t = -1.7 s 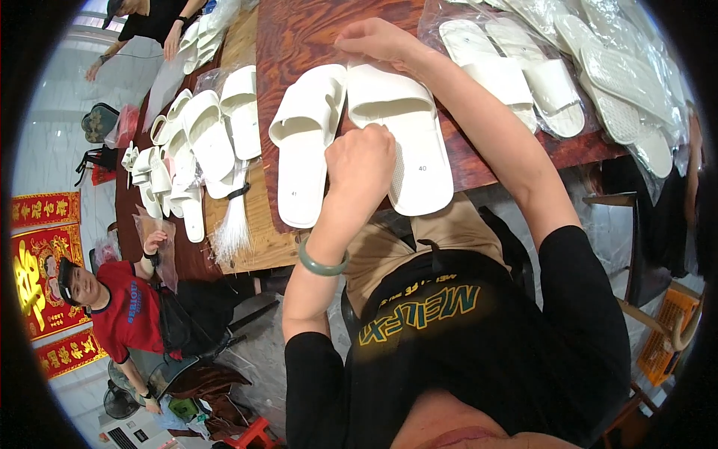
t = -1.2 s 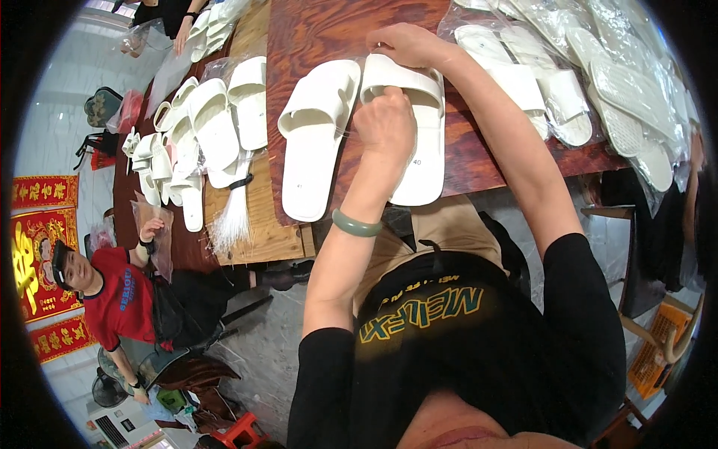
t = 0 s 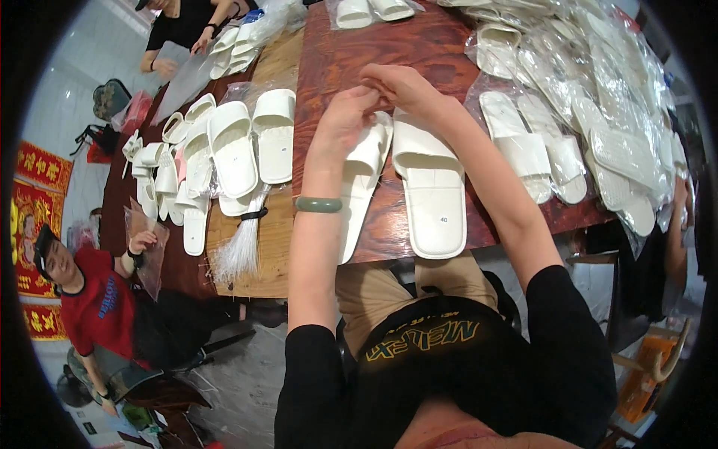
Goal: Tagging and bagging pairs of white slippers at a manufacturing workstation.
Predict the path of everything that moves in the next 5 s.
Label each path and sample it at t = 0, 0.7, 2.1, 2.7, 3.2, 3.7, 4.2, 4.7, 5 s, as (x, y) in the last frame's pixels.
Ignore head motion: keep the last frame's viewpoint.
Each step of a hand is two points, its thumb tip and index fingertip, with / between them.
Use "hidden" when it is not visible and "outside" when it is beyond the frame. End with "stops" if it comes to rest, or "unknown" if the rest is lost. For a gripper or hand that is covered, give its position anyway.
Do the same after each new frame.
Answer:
thin plastic tag string: (376, 94) (375, 83) (358, 89) stops
left hand: (376, 91)/(385, 91) (363, 88)/(376, 87) (357, 91)/(369, 90) (352, 90)/(354, 90) (351, 88)/(352, 87) (348, 89)/(352, 87) (350, 89)/(352, 88) (353, 92)/(355, 91) (332, 81)/(334, 79)

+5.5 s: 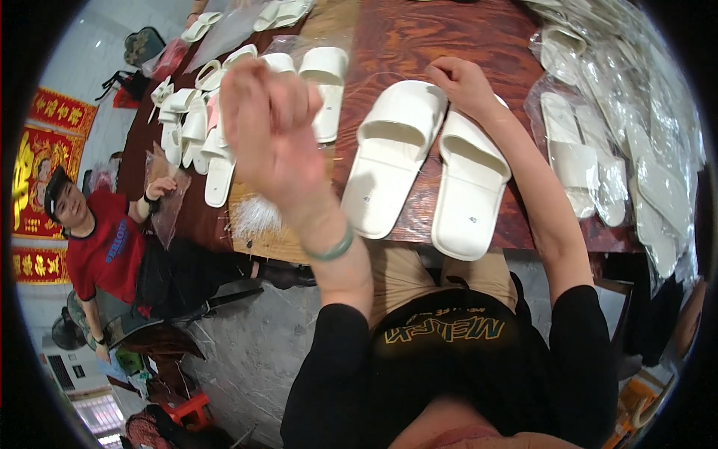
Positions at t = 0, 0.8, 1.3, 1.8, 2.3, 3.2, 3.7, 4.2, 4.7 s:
white slipper, size 41: (393, 157) (393, 157) (356, 135) (236, 66) (253, 94) (250, 135) stops
white slipper, size 40: (471, 180) (462, 181) (433, 162) (277, 87) (297, 95) (320, 126) stops
white slipper, size 40: hidden hidden (620, 175) (620, 175) (620, 175) (612, 170) (435, 148) (391, 138) (398, 144)
white slipper, size 41: hidden hidden hidden (623, 123) (623, 123) (631, 105) (493, 105) (477, 140) (491, 152)
thin plastic tag string: hidden hidden hidden hidden hidden hidden hidden (362, 123) (406, 137)
left hand: (268, 78)/(280, 66) (384, 153)/(357, 141) (413, 125)/(395, 133) (243, 74)/(232, 94) (265, 97)/(244, 107) (356, 163)/(333, 144) (415, 160)/(402, 141) (354, 124)/(360, 123) (392, 170)/(390, 143)
right hand: (431, 68)/(431, 66) (442, 141)/(447, 112) (480, 123)/(482, 99) (436, 141)/(444, 119) (584, 159)/(593, 137) (627, 153)/(632, 125) (475, 131)/(472, 103) (462, 83)/(461, 73) (433, 130)/(428, 115)

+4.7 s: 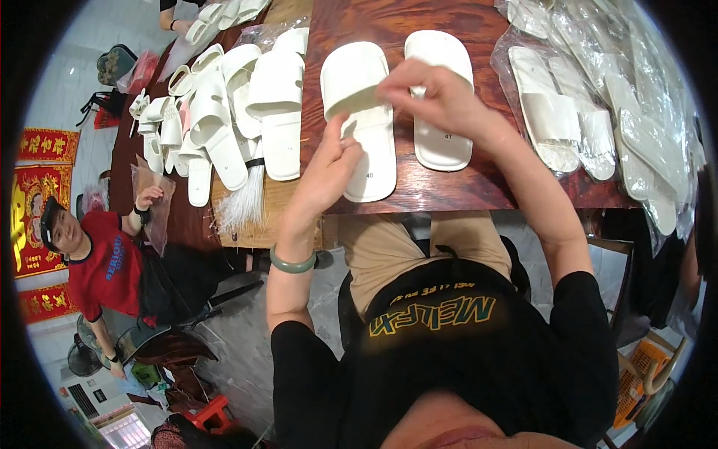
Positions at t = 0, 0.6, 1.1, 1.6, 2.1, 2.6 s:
thin plastic tag string: (365, 110) (373, 116) (352, 132) (367, 143) (361, 104) (376, 56)
left hand: (357, 145)/(353, 119) (365, 133)/(367, 125) (351, 134)/(351, 143) (369, 146)/(365, 159) (365, 105)/(358, 111) (370, 111)/(364, 116)
right hand: (389, 98)/(382, 83) (377, 107)/(375, 106) (366, 41)/(363, 38) (364, 56)/(358, 54) (376, 71)/(366, 73) (363, 48)/(368, 47)

